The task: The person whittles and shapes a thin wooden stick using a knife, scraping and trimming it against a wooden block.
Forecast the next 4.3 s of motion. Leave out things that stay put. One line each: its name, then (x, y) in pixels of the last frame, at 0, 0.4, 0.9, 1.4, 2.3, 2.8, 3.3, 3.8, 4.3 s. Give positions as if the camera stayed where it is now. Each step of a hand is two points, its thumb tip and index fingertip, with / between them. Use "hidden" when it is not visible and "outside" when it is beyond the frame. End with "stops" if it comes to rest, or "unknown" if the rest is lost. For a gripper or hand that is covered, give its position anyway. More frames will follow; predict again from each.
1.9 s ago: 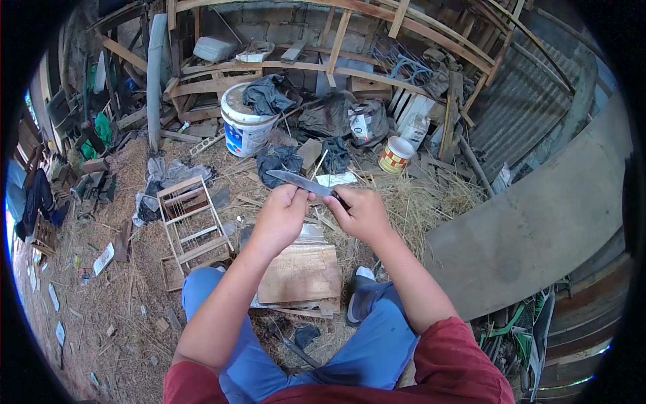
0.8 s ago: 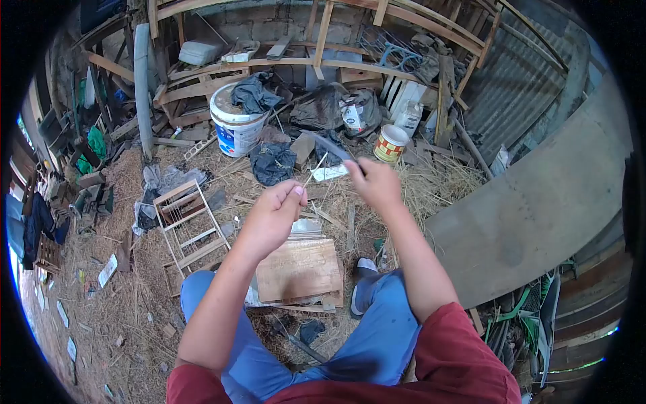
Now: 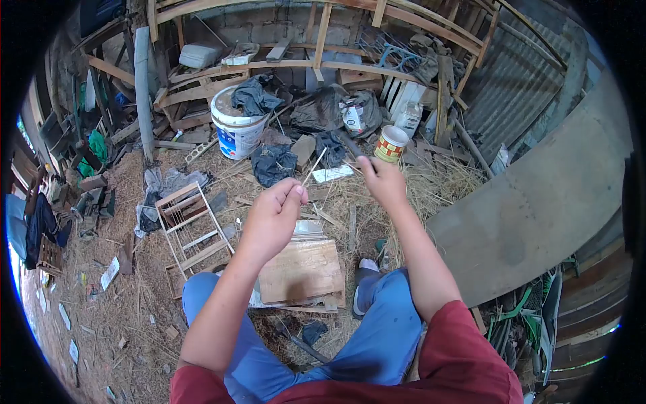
knife with black handle: (356, 153) (337, 146) (347, 145) (339, 148) (311, 166) (309, 169) (303, 176) (334, 154) (344, 149)
thin wooden stick: (315, 167) (307, 170) (325, 186) (330, 183) (302, 181) (311, 173) (316, 170) (316, 183) (321, 179)
left hand: (300, 192)/(304, 204) (296, 185)/(302, 196) (314, 195)/(318, 206) (310, 195)/(314, 204) (300, 189)/(297, 189) (303, 189)/(299, 190) (301, 192)/(297, 191) (307, 196)/(303, 195) (303, 195)/(305, 204)
right hand: (355, 164)/(366, 175) (343, 168)/(341, 183) (340, 170)/(343, 179) (350, 168)/(348, 173) (323, 185)/(327, 189) (323, 184)/(325, 188) (321, 185)/(321, 188) (333, 171)/(331, 179) (347, 167)/(345, 176)

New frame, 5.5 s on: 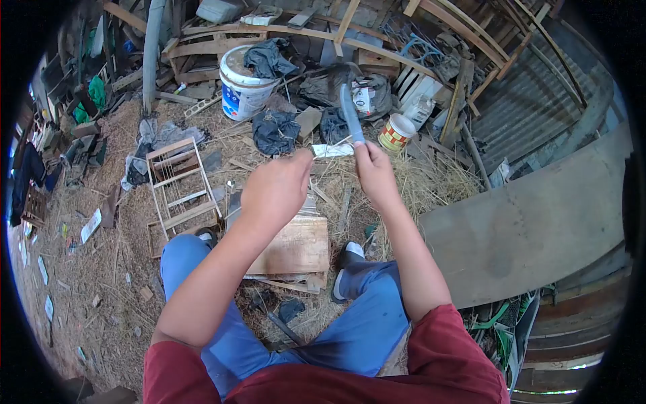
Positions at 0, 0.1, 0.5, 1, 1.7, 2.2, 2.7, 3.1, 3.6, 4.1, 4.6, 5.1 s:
knife with black handle: (354, 127) (336, 139) (335, 131) (326, 143) (360, 145) (357, 156) (345, 170) (325, 184) (310, 233) (306, 241) (310, 255) (318, 254)
thin wooden stick: (327, 149) (325, 151) (327, 148) (326, 152) (330, 161) (315, 187) (272, 250) (269, 252) (263, 251) (264, 252) (260, 270) (277, 274)
left hand: (307, 167)/(300, 165) (308, 171)/(301, 168) (309, 166)/(302, 165) (311, 171)/(303, 169) (304, 176)/(301, 180) (287, 205)/(283, 206) (250, 264)/(246, 262) (250, 264)/(244, 260) (242, 261)/(239, 265) (243, 260)/(241, 263) (236, 273)/(231, 268) (258, 279)/(252, 277)
right hand: (355, 146)/(350, 157) (340, 159)/(338, 170) (344, 147)/(343, 158) (335, 158)/(335, 168) (358, 151)/(351, 162) (346, 171)/(349, 180) (342, 185)/(344, 190) (330, 201)/(331, 192) (320, 242)/(323, 234) (312, 251)/(320, 246) (301, 259)/(298, 266) (305, 262)/(306, 265)

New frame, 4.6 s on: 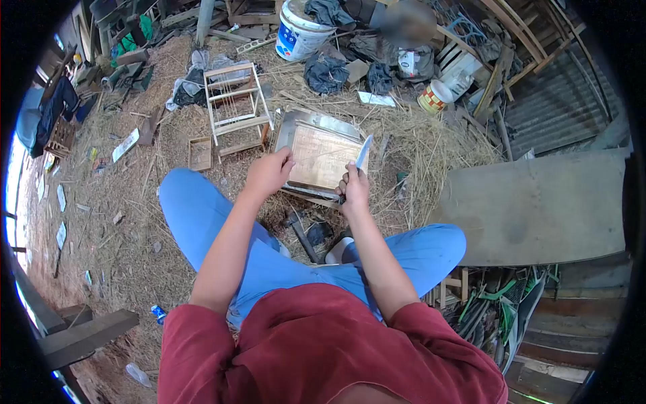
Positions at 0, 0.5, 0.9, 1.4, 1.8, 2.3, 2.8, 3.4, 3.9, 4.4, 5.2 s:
knife with black handle: (360, 161) (366, 164) (368, 162) (361, 164) (351, 159) (314, 157) (328, 156) (344, 157) (331, 158) (325, 157) (339, 166)
thin wooden stick: (316, 164) (326, 175) (330, 172) (326, 177) (309, 175) (285, 182) (271, 176) (276, 172) (301, 162) (298, 170) (311, 172)
left hand: (293, 163)/(288, 160) (308, 177)/(303, 175) (310, 174)/(306, 173) (307, 180)/(303, 180) (286, 183)/(282, 182) (271, 201)/(267, 201) (255, 195)/(253, 198) (261, 192)/(260, 192) (281, 176)/(276, 176) (276, 177)/(272, 180) (288, 173)/(285, 180)
right hand: (352, 162)/(348, 170) (354, 168)/(353, 173) (355, 168)/(353, 173) (348, 170)/(347, 175) (340, 161)/(337, 166) (302, 165)/(305, 169) (320, 162)/(318, 167) (336, 165)/(333, 167) (324, 164)/(323, 172) (320, 167)/(323, 171) (336, 175)/(333, 181)

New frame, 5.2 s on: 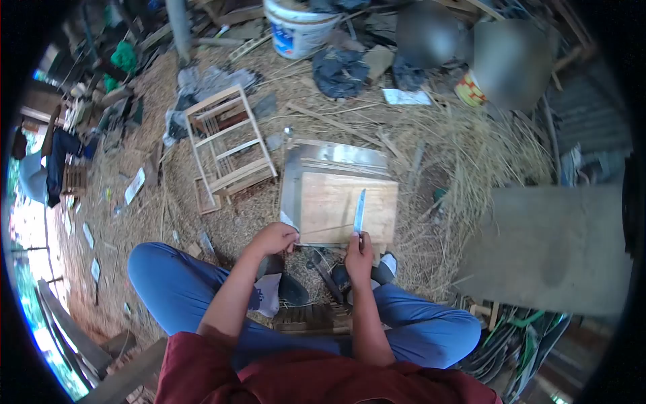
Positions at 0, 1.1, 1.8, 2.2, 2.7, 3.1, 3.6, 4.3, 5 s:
knife with black handle: (358, 220) (353, 235) (363, 237) (363, 236) (350, 235) (361, 236) (362, 240) (344, 234) (341, 235)
left hand: (297, 236)/(295, 242) (298, 234)/(295, 235) stops
right hand: (354, 235)/(351, 239) (351, 246)/(350, 247) (359, 247)/(356, 248) (358, 248)/(356, 250) (352, 248)/(349, 250) (356, 248)/(354, 250) (358, 252)/(356, 255) (343, 247)/(342, 250) (347, 250)/(345, 252)

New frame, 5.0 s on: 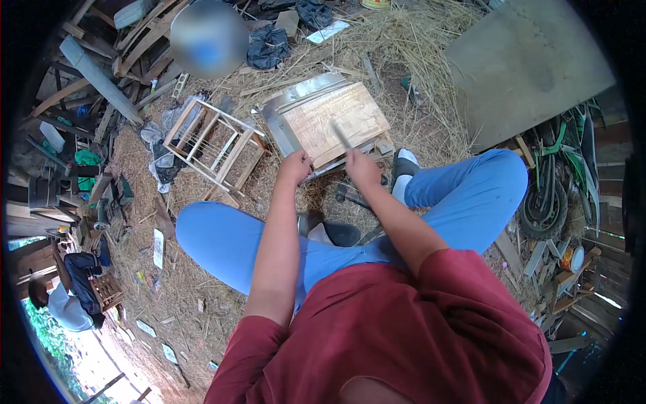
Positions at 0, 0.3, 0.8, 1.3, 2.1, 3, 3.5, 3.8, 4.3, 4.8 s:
knife with black handle: (343, 140) (346, 140) (332, 146) (346, 141) (339, 144) (364, 110) (355, 110) (348, 143) (351, 145) (343, 150)
thin wooden stick: (329, 149) (331, 150) (332, 149) (332, 149) (330, 150) (330, 141) (323, 152) (328, 164) stops
flat wooden block: (335, 123) (335, 123) (335, 123) (335, 123) (335, 123) (327, 128) (324, 137) stops
left hand: (312, 160)/(306, 165) (312, 160)/(307, 164) (312, 159)/(307, 164) (312, 159)/(307, 164) (311, 158)/(307, 164) (307, 158)/(301, 164) (301, 173)/(297, 176) (305, 179)/(301, 182) stops
right hand: (355, 148)/(357, 155) (352, 150)/(355, 158) (346, 153)/(348, 159) (356, 149)/(356, 157) (348, 151)/(350, 159) (369, 120)/(376, 120) (355, 123)/(361, 126) (353, 153)/(358, 159) (354, 155)/(356, 162) (351, 159)/(354, 167)

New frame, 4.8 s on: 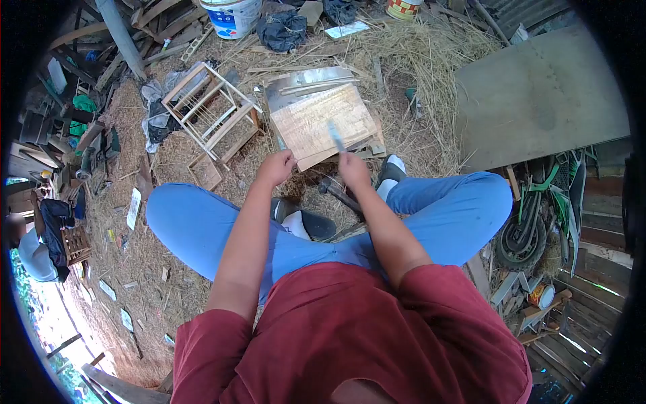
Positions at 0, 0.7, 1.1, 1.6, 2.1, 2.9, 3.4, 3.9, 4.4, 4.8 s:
knife with black handle: (337, 141) (350, 140) (327, 147) (347, 140) (326, 147) (331, 144) (339, 144) (328, 146) (327, 146) (341, 141)

